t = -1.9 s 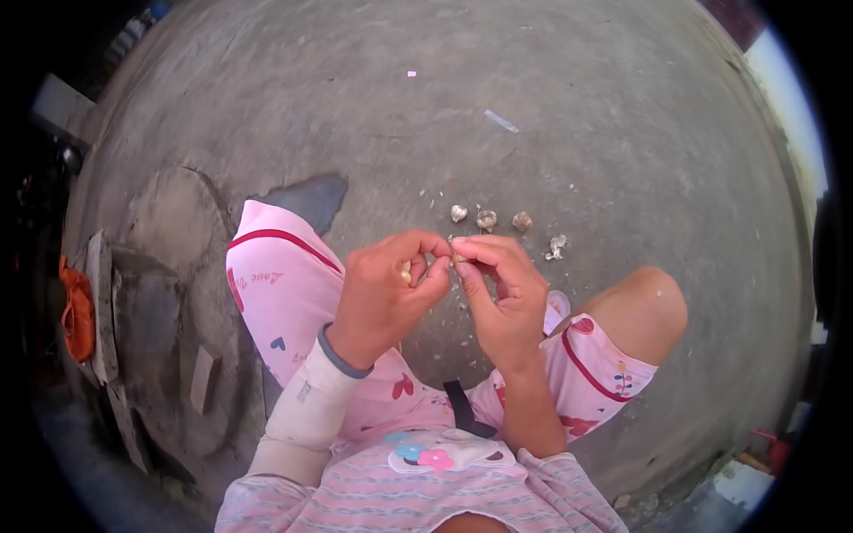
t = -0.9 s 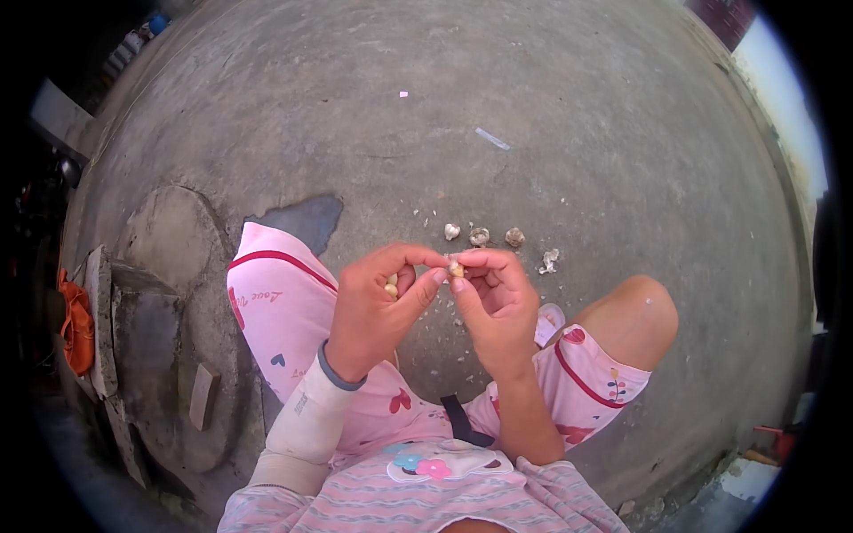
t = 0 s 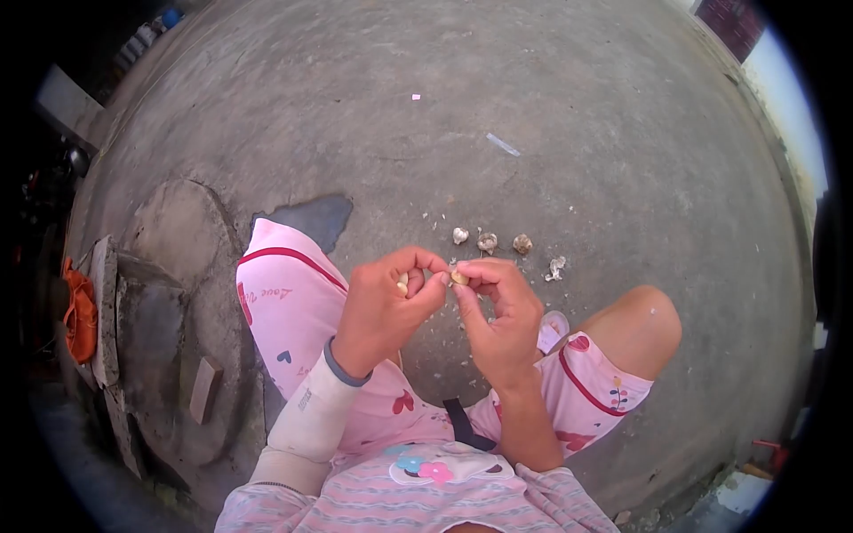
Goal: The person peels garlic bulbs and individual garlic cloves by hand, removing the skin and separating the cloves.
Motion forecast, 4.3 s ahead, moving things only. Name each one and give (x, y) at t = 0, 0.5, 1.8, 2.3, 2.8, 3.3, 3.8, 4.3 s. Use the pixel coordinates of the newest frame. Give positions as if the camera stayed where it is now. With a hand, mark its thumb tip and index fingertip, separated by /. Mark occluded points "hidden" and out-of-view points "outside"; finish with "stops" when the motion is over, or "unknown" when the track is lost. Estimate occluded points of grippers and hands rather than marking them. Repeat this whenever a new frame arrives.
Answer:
small garlic clove: (458, 276) (457, 275) (482, 274) (486, 264) hidden hidden hidden (456, 255)
handful of peeled garlic cloves: (403, 285) (405, 283) (396, 277) hidden hidden hidden hidden (465, 293)
left hand: (440, 279)/(440, 275) (435, 279)/(433, 278) (439, 264)/(434, 274) (416, 243)/(434, 238) (479, 292)/(479, 285) (469, 296)/(476, 286) (473, 306)/(479, 292) (376, 239)/(372, 246)
right hand: (459, 287)/(465, 271) (458, 286)/(467, 266) (478, 281)/(482, 261) (499, 268)/(489, 256) (452, 263)/(431, 253) (466, 267)/(441, 247) (462, 269)/(438, 255) (475, 257)/(460, 246)

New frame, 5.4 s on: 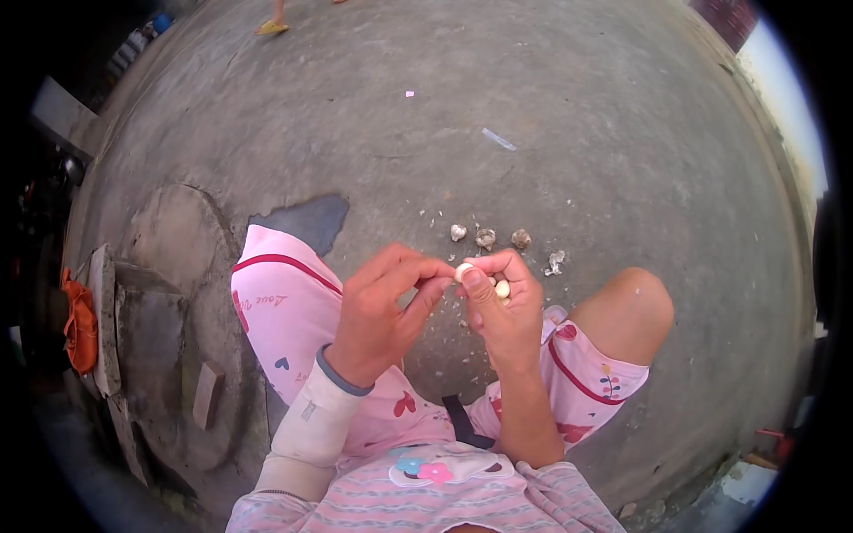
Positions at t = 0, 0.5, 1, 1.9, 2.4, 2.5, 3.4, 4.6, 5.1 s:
small garlic clove: (464, 272) (459, 279) (456, 282) (453, 288) (456, 280) (454, 283) (456, 281) (442, 284) (439, 285)
handful of peeled garlic cloves: (501, 288) (498, 291) (495, 292) (494, 294) (492, 294) (489, 296) (495, 295) (488, 304) (483, 306)
left hand: (443, 285)/(442, 273) (440, 285)/(441, 278) (443, 289)/(439, 282) (409, 263)/(402, 261) (445, 289)/(443, 276) (442, 280)/(437, 280) (392, 255)/(392, 261) (432, 287)/(428, 281) (428, 291)/(422, 288)
right hand: (470, 271)/(467, 269) (459, 278)/(465, 278) (457, 280)/(462, 280) (465, 278)/(453, 276) (456, 289)/(457, 269) (451, 293)/(455, 271) (459, 293)/(467, 273) (448, 295)/(444, 271) (445, 292)/(441, 271)

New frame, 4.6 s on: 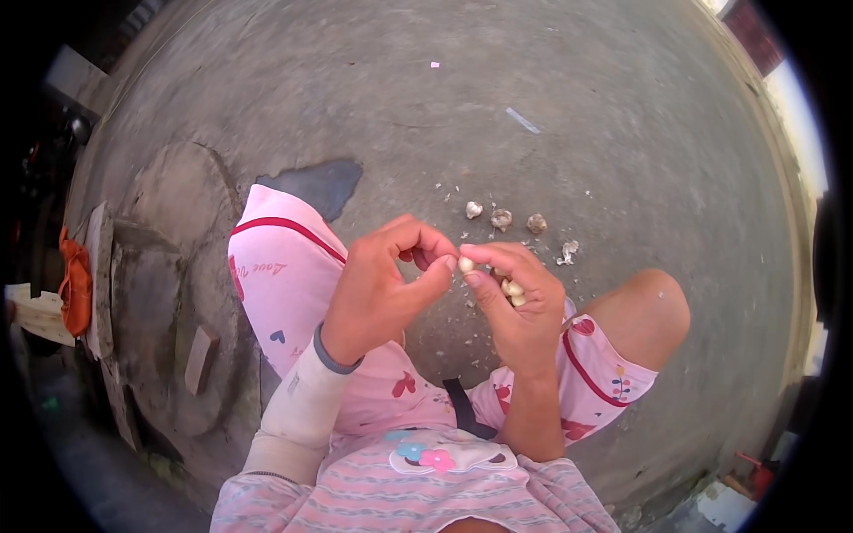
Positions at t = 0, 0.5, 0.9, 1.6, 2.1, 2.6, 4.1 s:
small garlic clove: (465, 264) (461, 264) (480, 253) (474, 257) (491, 258) (480, 253) (481, 253)
handful of peeled garlic cloves: (513, 290) (508, 292) (521, 273) (515, 278) (525, 279) (520, 276) (514, 268)
left hand: (453, 266)/(449, 259) (448, 269)/(442, 266) (461, 259)/(455, 247) (453, 265)/(450, 258) (427, 242)/(417, 245) (462, 267)/(458, 252) (424, 231)/(425, 240)
right hand: (470, 276)/(469, 249) (466, 273)/(466, 249) (484, 266)/(484, 238) (473, 272)/(477, 246) (505, 265)/(491, 235) (487, 267)/(484, 242) (498, 259)/(482, 236)

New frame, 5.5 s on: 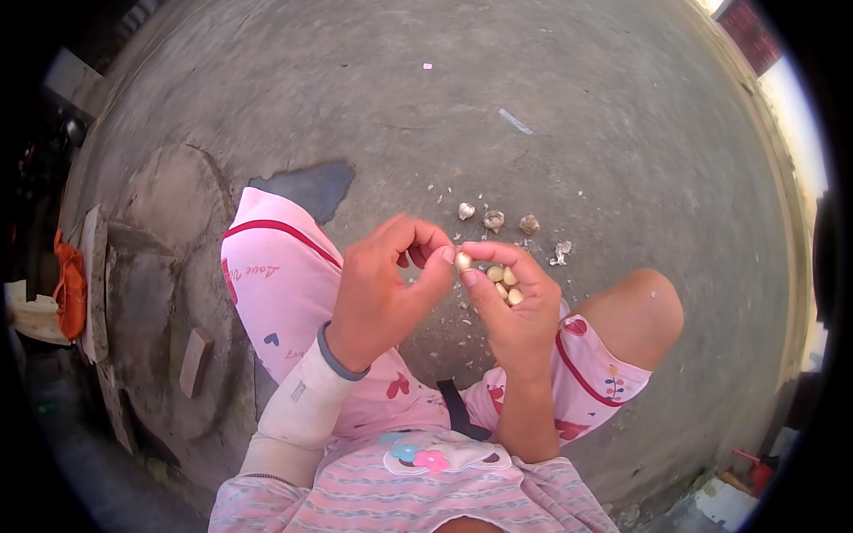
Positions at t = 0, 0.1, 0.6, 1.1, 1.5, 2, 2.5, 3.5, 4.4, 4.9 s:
small garlic clove: (462, 261) (469, 260) (473, 256) (467, 259) (466, 257) (489, 242) hidden hidden hidden hidden
handful of peeled garlic cloves: (505, 282) (511, 280) (516, 280) (511, 282) (510, 280) (495, 276) (595, 296) (596, 282) (568, 276) (559, 280)
brownish garlic bulb: (529, 224) (529, 224) (529, 224) (529, 224) (529, 224) (529, 224) (529, 224) (534, 224) (563, 246) (534, 257)
left hand: (445, 255)/(441, 247) (433, 243)/(426, 246) (453, 267)/(454, 254) (454, 267)/(447, 259) (446, 263)/(447, 256) (421, 229)/(423, 230) (433, 219)/(428, 215) (526, 219)/(516, 208) (542, 241)/(544, 235) (449, 239)/(441, 234)
right hand: (466, 275)/(469, 249) (474, 272)/(473, 246) (479, 266)/(474, 242) (471, 271)/(469, 246) (471, 269)/(469, 247) (512, 248)/(490, 223) (629, 253)/(627, 268) (618, 257)/(612, 244) (545, 260)/(547, 250) (540, 269)/(524, 258)

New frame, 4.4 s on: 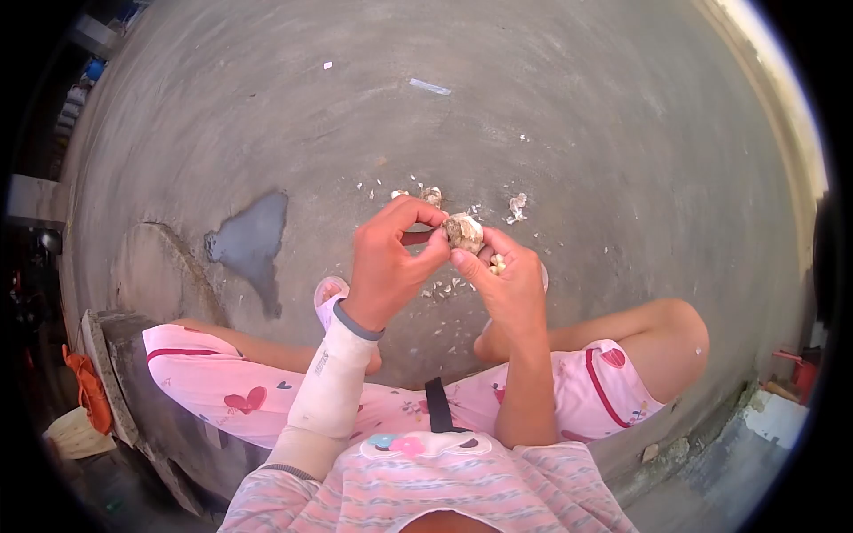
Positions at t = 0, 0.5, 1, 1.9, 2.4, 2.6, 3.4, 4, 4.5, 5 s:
handful of peeled garlic cloves: (497, 264) (484, 273) (471, 282) hidden hidden (440, 279) (445, 294) hidden hidden hidden
brownish garlic bulb: (464, 233) (445, 246) (435, 242) (391, 235) (416, 241) (419, 210) stops
large garlic clove with papery skin: hidden hidden hidden (423, 264) (418, 269) (416, 271) (405, 281) hidden hidden hidden
left hand: (440, 231)/(442, 223) (360, 248)/(352, 242) (416, 267)/(409, 251) (356, 239)/(373, 243) (382, 252)/(392, 250) (401, 269)/(409, 264) (381, 277)/(391, 270) (365, 264)/(371, 253) stops
right hand: (454, 254)/(463, 234) (437, 275)/(425, 259) (428, 277)/(433, 254) (430, 261)/(428, 261) (420, 260)/(420, 262) (407, 269)/(412, 277) (412, 277)/(399, 271) outside outside outside

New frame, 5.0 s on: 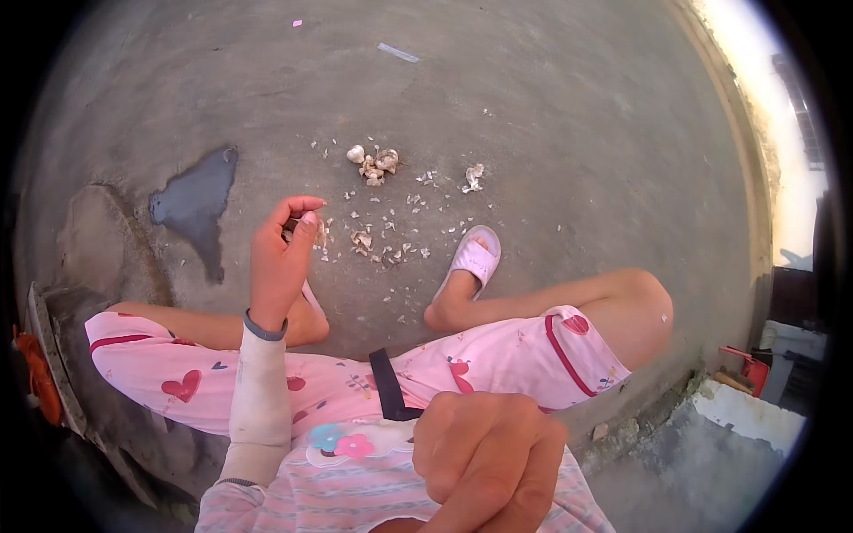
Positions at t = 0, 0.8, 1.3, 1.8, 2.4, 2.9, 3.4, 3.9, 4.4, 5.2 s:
handful of peeled garlic cloves: hidden (415, 249) (407, 291) hidden hidden (417, 265) (393, 271) (400, 257) (414, 261) (405, 261)
large garlic clove with papery skin: hidden (369, 232) (358, 292) hidden hidden (364, 241) (352, 240) (351, 234) (376, 238) (354, 261)
unpeeled garlic chunk: hidden (274, 260) (263, 244) (269, 245) (274, 247) (268, 275) (290, 271) (279, 260) (278, 244) hidden
left hand: (310, 214)/(319, 207) (326, 246)/(328, 222) (294, 213)/(301, 225) (306, 221)/(314, 229) (305, 218)/(311, 231) (329, 269)/(323, 254) (331, 258)/(333, 259) (326, 248)/(325, 238) (308, 232)/(309, 232) (325, 270)/(327, 264)
right hand: outside (380, 233)/(365, 215) (376, 294)/(352, 269) outside outside (375, 258)/(368, 227) (354, 258)/(358, 223) (356, 246)/(355, 218) (380, 255)/(372, 222) (364, 256)/(357, 249)

